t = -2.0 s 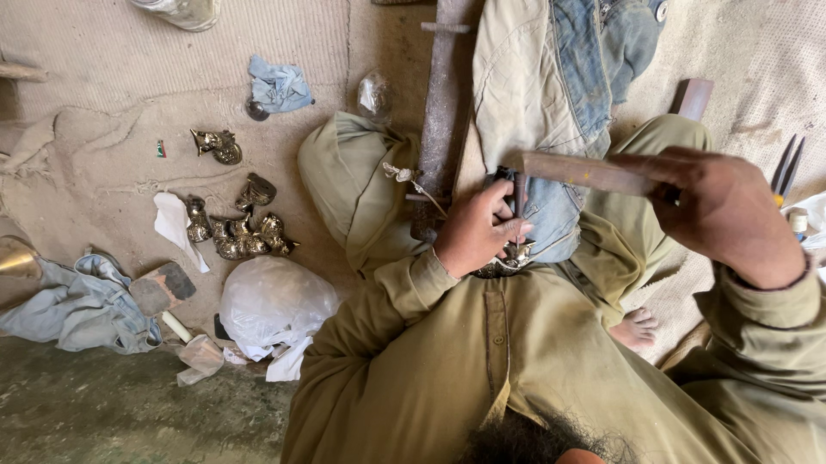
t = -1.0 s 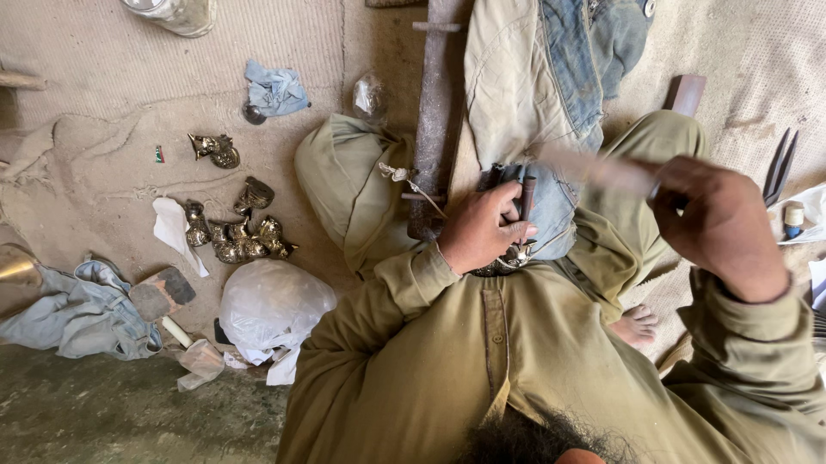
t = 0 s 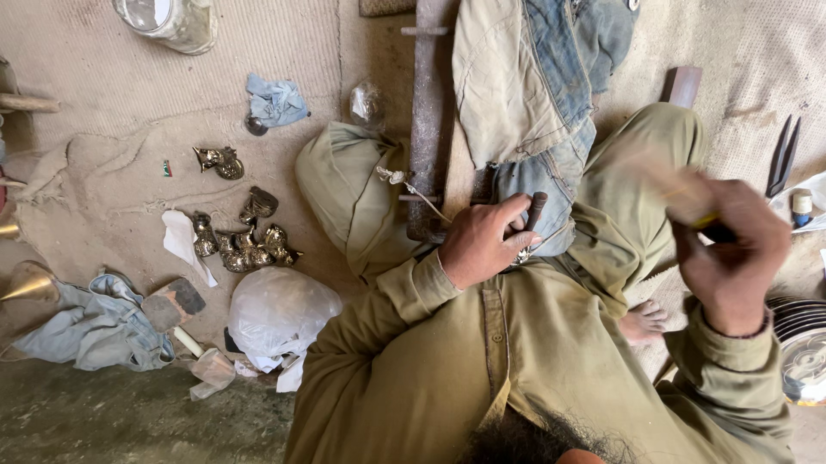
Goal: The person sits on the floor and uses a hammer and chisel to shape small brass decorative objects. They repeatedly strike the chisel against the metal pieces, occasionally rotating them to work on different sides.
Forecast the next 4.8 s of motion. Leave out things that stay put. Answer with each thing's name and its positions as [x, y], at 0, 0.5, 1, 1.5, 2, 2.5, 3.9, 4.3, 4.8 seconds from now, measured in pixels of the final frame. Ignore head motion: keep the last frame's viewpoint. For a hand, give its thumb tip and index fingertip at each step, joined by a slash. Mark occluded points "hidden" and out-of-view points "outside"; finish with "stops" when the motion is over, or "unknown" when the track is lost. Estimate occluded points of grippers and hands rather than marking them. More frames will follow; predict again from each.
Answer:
wooden striking stick with yellow handle: [687, 197] [649, 201] [623, 204] [651, 193] [653, 185] [651, 186] [643, 205] [655, 197] [691, 197]
left hand: [540, 235]/[529, 214] [531, 230]/[533, 190] [532, 234]/[538, 193] [534, 235]/[539, 209] [532, 237]/[536, 201] [530, 240]/[533, 205] [533, 245]/[533, 212] stops
right hand: [668, 209]/[683, 171] [644, 227]/[655, 176] [645, 231]/[640, 182] [651, 222]/[657, 176] [648, 224]/[650, 189] [646, 218]/[650, 173] [656, 239]/[646, 190] [664, 229]/[670, 178] [668, 224]/[683, 188]

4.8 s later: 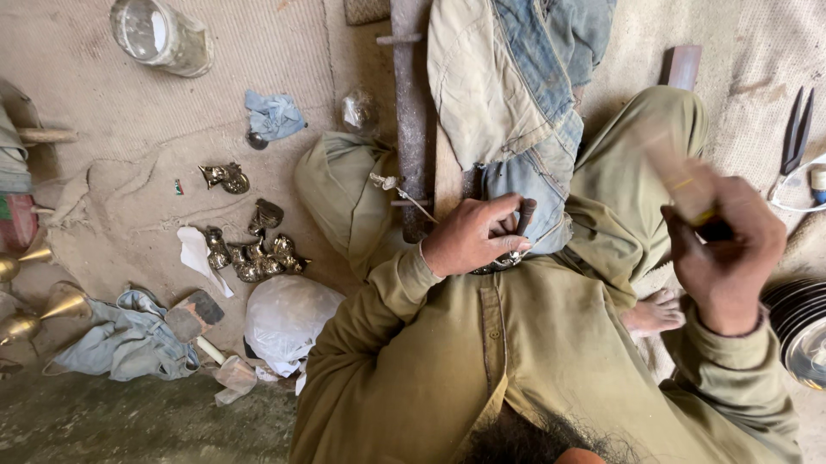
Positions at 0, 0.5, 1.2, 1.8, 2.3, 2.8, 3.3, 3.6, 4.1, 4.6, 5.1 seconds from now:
wooden striking stick with yellow handle: [688, 184] [666, 197] [611, 151] [594, 150] [586, 147] [587, 146] [593, 151] [603, 172] [606, 170] [612, 161] [633, 157]
small steel chisel: [524, 220] [525, 224] [495, 203] [493, 201] [491, 213] [492, 217] [495, 214] [500, 217] stops
left hand: [528, 244]/[528, 210] [526, 246]/[527, 213] [510, 218]/[501, 199] [510, 219]/[500, 202] [510, 230]/[501, 208] [512, 233]/[499, 220] [516, 233]/[503, 219] [518, 234]/[505, 221] [519, 235]/[507, 220] stops
right hand: [667, 213]/[679, 175] [668, 227]/[655, 179] [656, 180]/[622, 125] [629, 148]/[575, 123] [624, 147]/[569, 122] [621, 151]/[569, 142] [636, 158]/[584, 153] [635, 171]/[595, 151] [644, 179]/[604, 139] [653, 189]/[626, 144] [663, 190]/[643, 140]

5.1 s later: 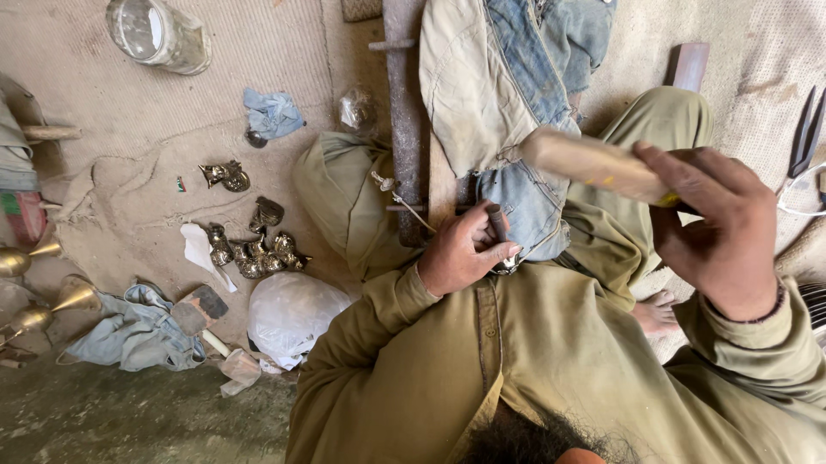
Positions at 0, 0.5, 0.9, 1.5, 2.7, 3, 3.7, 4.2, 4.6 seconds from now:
wooden striking stick with yellow handle: [626, 174] [618, 194] [620, 215] [657, 209] [667, 230] [700, 257] [657, 271] [658, 233] [634, 229]
small steel chisel: [498, 226] [502, 228] [505, 235] [511, 234] [519, 225] [526, 237] [527, 251] [530, 231] [509, 226]
left hand: [518, 248]/[503, 235] [519, 250]/[506, 235] [522, 254]/[511, 238] [523, 255]/[515, 235] [515, 253]/[535, 216] [519, 257]/[537, 229] [517, 256]/[549, 245] [524, 252]/[542, 223] [511, 253]/[510, 222]
right hand: [656, 207]/[636, 158] [661, 222]/[629, 168] [668, 228]/[632, 189] [674, 239]/[664, 186] [624, 248]/[659, 235] [638, 259]/[664, 251] [644, 256]/[654, 256] [664, 246]/[670, 231] [648, 242]/[654, 220]

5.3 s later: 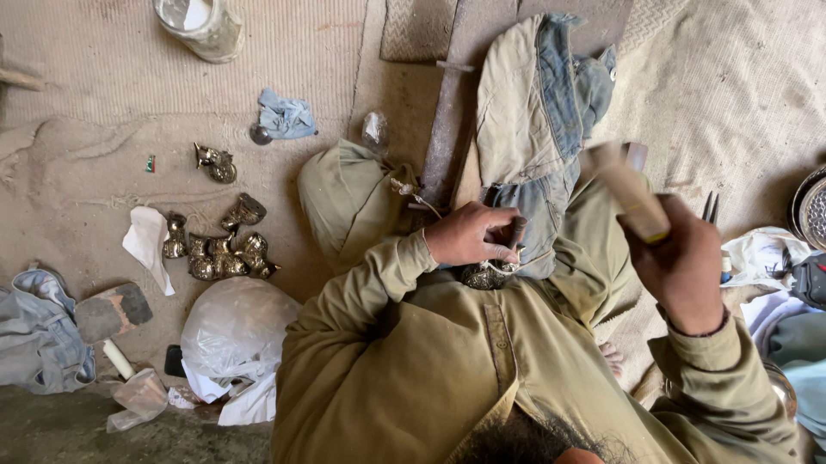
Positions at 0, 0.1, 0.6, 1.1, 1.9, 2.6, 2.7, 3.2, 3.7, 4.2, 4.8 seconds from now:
wooden striking stick with yellow handle: [636, 206] [636, 212] [629, 219] [603, 228] [614, 243] [589, 253] [613, 253] [603, 222] [603, 212] stops
small steel chisel: [516, 233] [513, 231] [515, 233] [516, 232] [503, 243] [496, 245] [489, 233] [503, 224] [505, 224] [511, 216] [515, 216]
left hand: [517, 258]/[518, 233] [518, 259]/[513, 234] [520, 257]/[517, 233] [519, 259]/[515, 236] [514, 265]/[522, 244] [510, 263]/[516, 246] [513, 247]/[516, 233] [520, 242]/[506, 222] stops
right hand: [625, 228]/[641, 217] [622, 226]/[641, 216] [619, 234]/[627, 214] [624, 240]/[620, 221] [623, 257]/[618, 227] [618, 261]/[616, 244] [625, 263]/[625, 240] [610, 247]/[616, 208] [630, 229]/[613, 181] [631, 215]/[616, 180] [628, 223]/[616, 187]

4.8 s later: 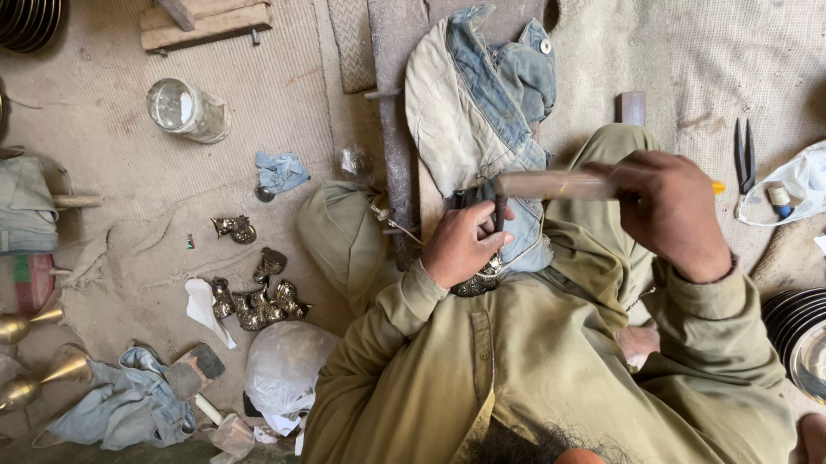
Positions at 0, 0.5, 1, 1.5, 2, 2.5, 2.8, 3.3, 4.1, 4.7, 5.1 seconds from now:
wooden striking stick with yellow handle: [591, 186] [581, 176] [577, 177] [577, 183] [587, 198] [596, 200] [584, 192] [592, 181] [587, 200] [555, 214] [555, 201]
small steel chisel: [499, 213] [491, 218] [492, 222] [490, 227] [492, 237] [476, 220] [493, 215] [503, 214] [501, 219] [468, 240] [466, 250]
left hand: [511, 237]/[506, 218] [507, 232]/[493, 220] [506, 232]/[493, 224] [506, 234]/[494, 226] [504, 235]/[496, 226] [496, 226]/[483, 217] [509, 231]/[494, 211] [514, 230]/[503, 212] [511, 229]/[500, 214] [484, 273]/[468, 238] [485, 275]/[467, 241]
right hand: [621, 194]/[593, 159] [618, 195]/[582, 158] [620, 195]/[592, 149] [625, 200]/[597, 160] [623, 205]/[598, 172] [636, 202]/[619, 173] [626, 207]/[607, 168] [630, 197]/[603, 167] [631, 213]/[610, 181] [552, 262]/[558, 225] [495, 292]/[497, 255]

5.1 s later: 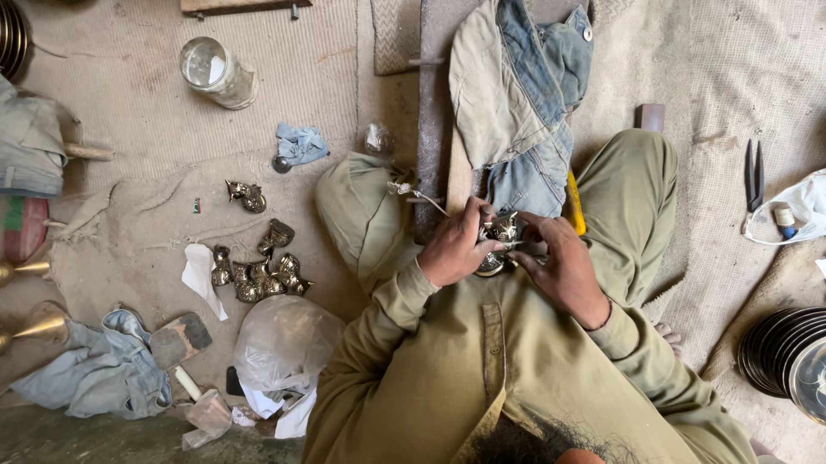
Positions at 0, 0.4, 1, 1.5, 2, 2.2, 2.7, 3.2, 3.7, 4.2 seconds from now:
small steel chisel: [485, 218] [466, 198] [477, 218] [478, 208] [466, 212] [462, 214] [451, 175] [442, 165] [453, 192] [489, 226]
brass cat figurine: [497, 241] [493, 218] [505, 199] [502, 186] [502, 192] [502, 195] [496, 164] [495, 146] [494, 156] [489, 153]
knotted white cord: [431, 202] [428, 198] [425, 186] [423, 184] [424, 183] [424, 185] [417, 180] [410, 175] [418, 184] [428, 192]
left hand: [502, 244]/[487, 208] [500, 214]/[478, 185] [497, 211]/[481, 200] [503, 208]/[488, 187] [494, 213]/[471, 194] [497, 216]/[467, 198] [486, 183]/[463, 163] [474, 168]/[452, 161] [475, 192]/[459, 182] [490, 234]/[480, 220]
right hand: [514, 257]/[519, 218] [508, 228]/[518, 192] [513, 216]/[513, 186] [520, 207]/[511, 176] [514, 210]/[509, 184] [511, 208]/[515, 180] [511, 182]/[518, 149] [514, 166]/[547, 110] [496, 192]/[526, 144] [531, 170]/[520, 154]

